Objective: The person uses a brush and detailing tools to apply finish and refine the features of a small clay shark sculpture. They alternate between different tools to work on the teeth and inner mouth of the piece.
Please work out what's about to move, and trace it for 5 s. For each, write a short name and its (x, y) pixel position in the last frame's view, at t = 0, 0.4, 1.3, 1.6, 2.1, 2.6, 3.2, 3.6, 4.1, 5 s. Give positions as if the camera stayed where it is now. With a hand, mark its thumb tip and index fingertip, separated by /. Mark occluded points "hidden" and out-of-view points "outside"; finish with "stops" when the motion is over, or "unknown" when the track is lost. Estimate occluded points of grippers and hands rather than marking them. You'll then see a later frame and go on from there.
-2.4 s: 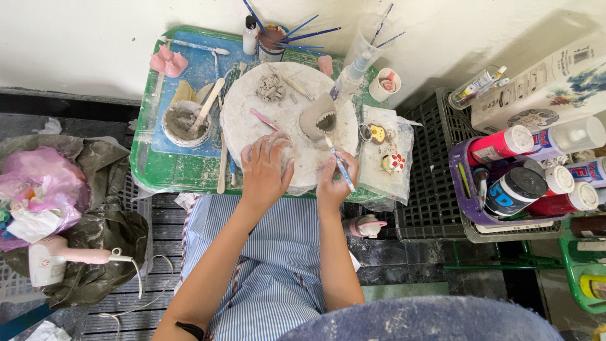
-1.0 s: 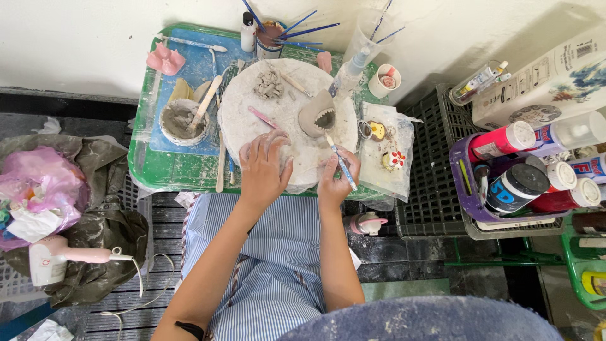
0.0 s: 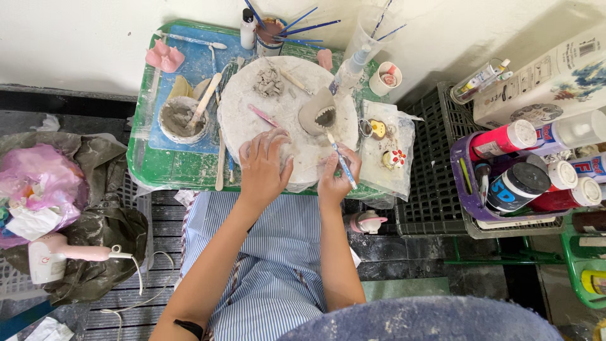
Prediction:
blue-handled brush with white tip: (343, 163) (343, 163) (342, 163) (343, 163) (345, 164) (345, 159) (344, 161) (343, 162) (377, 158) (319, 141)
left hand: (292, 159)/(284, 138) (291, 159)/(284, 138) (291, 159)/(284, 139) (291, 159)/(285, 139) (292, 159)/(285, 139) (305, 150)/(302, 128) (304, 150)/(298, 125) (303, 150)/(297, 125) (285, 140)/(279, 117) (271, 80)/(274, 59)
right hand: (334, 154)/(341, 149) (334, 155)/(341, 150) (334, 154)/(341, 149) (334, 154)/(342, 150) (336, 155)/(344, 150) (336, 152)/(343, 147) (336, 154)/(343, 149) (335, 154)/(342, 150) (368, 149)/(370, 145) (314, 141)/(315, 132)

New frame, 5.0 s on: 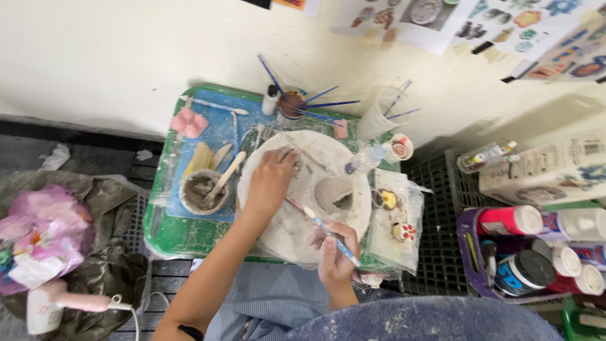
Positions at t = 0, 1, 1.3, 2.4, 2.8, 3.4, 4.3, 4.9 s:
blue-handled brush with white tip: (333, 240) (207, 195) (223, 201) (353, 253) (354, 253) (355, 251) (364, 245) (365, 243)
left hand: (291, 168)/(296, 150) (203, 218)/(164, 190) (205, 217)/(167, 189) (318, 237)/(317, 218) (317, 236)/(315, 215) (315, 235)/(312, 215) (309, 230)/(306, 209) (309, 229)/(305, 207)
right hand: (328, 239)/(330, 230) (211, 193)/(210, 191) (233, 197)/(228, 195) (348, 251)/(355, 247) (349, 252)/(356, 247) (352, 253)/(357, 245) (365, 248)/(364, 242) (366, 244)/(364, 239)

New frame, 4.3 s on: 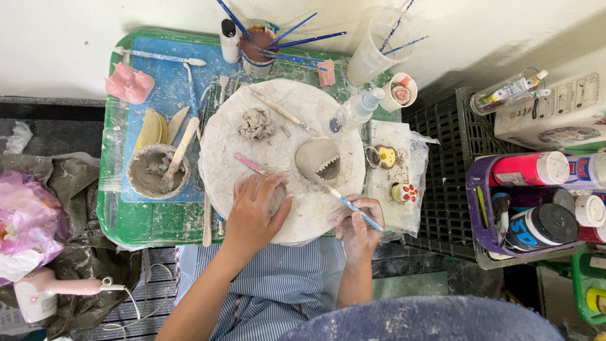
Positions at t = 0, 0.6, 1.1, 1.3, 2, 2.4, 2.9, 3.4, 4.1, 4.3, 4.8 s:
left hand: (289, 199)/(282, 176) (288, 199)/(280, 173) (288, 199)/(281, 173) (288, 199)/(281, 174) (288, 200)/(280, 175) (287, 200)/(280, 175) (288, 199)/(281, 174) (268, 176)/(260, 150) (269, 178)/(260, 152) (269, 180)/(261, 153) (273, 188)/(266, 163)

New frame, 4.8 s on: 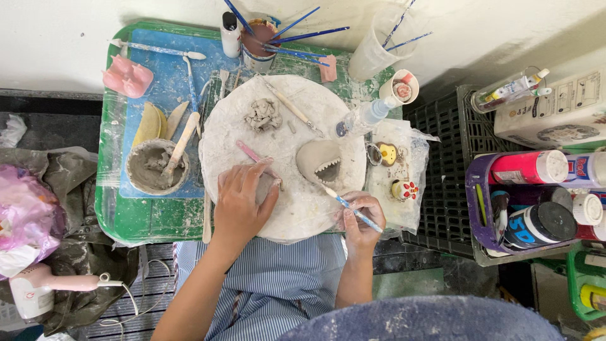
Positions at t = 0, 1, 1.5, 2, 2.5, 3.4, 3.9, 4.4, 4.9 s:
blue-handled brush with white tip: (353, 209) (358, 210) (360, 211) (365, 208) (369, 210) (347, 213) (349, 211) (352, 208) (365, 219)
left hand: (275, 186)/(268, 160) (274, 186)/(267, 160) (275, 186)/(267, 160) (276, 185)/(267, 160) (277, 186)/(267, 163) (285, 192)/(275, 168) (285, 192)/(274, 168) (285, 193)/(274, 168) (262, 178)/(254, 158)
right hand: (347, 207)/(353, 205) (352, 208)/(358, 206) (355, 210)/(360, 206) (361, 208)/(365, 204) (366, 207)/(368, 205) (340, 208)/(349, 205) (341, 205)/(350, 201) (346, 205)/(353, 201) (362, 216)/(364, 213)

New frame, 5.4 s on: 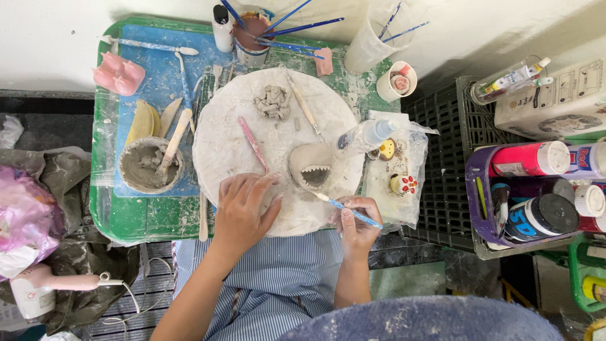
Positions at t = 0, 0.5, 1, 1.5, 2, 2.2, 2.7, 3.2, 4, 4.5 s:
blue-handled brush with white tip: (349, 210) (360, 210) (353, 208) (350, 209) (348, 227) (343, 226) (334, 229) (328, 230) stops
gray clay shark sculpture: (311, 167) (312, 168) (312, 169) (310, 170) (308, 172) (308, 172) (308, 172) (295, 170) (288, 175) (288, 175)
left hand: (278, 199)/(273, 176) (273, 194)/(267, 173) (267, 192)/(268, 171) (263, 190)/(264, 170) (260, 187)/(258, 169) (261, 187)/(258, 169) (263, 188)/(258, 171) (282, 202)/(276, 178) (291, 202)/(286, 187) (293, 205)/(287, 188)
right hand: (345, 208)/(350, 205) (360, 207)/(361, 206) (349, 205)/(352, 201) (346, 206)/(348, 203) (340, 221)/(352, 219) (336, 219)/(347, 218) (328, 224)/(338, 223) (321, 225)/(331, 221) (317, 227)/(325, 222) (318, 227)/(326, 222)

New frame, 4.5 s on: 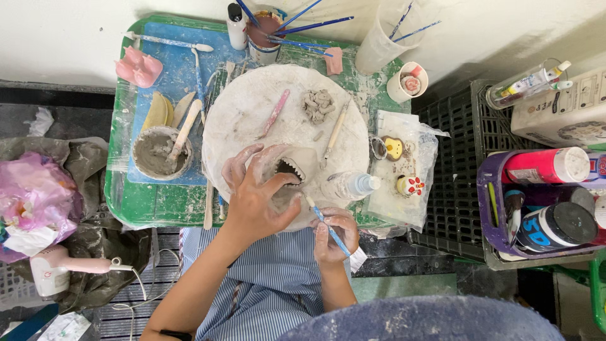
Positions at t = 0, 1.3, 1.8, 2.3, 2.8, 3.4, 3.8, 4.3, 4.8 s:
blue-handled brush with white tip: (329, 227) (331, 226) (332, 226) (327, 225) (325, 225) (338, 231) (348, 231) (346, 207) (344, 204)
gray clay shark sculpture: (294, 168) (294, 168) (294, 168) (294, 168) (294, 168) (304, 169) (313, 164) (317, 157) (321, 150)
left hand: (298, 198)/(293, 181) (296, 194)/(292, 182) (273, 198)/(274, 183) (289, 202)/(288, 187) (285, 207)/(285, 194) (266, 193)/(259, 171) (282, 195)/(278, 177) (282, 194)/(278, 177) (291, 213)/(291, 189)
right hand: (322, 223)/(330, 219) (324, 221)/(332, 218) (325, 222)/(334, 218) (320, 222)/(329, 218) (318, 222)/(328, 218) (332, 227)/(343, 225) (345, 224)/(352, 222) (326, 204)/(340, 196) (325, 199)/(336, 194)

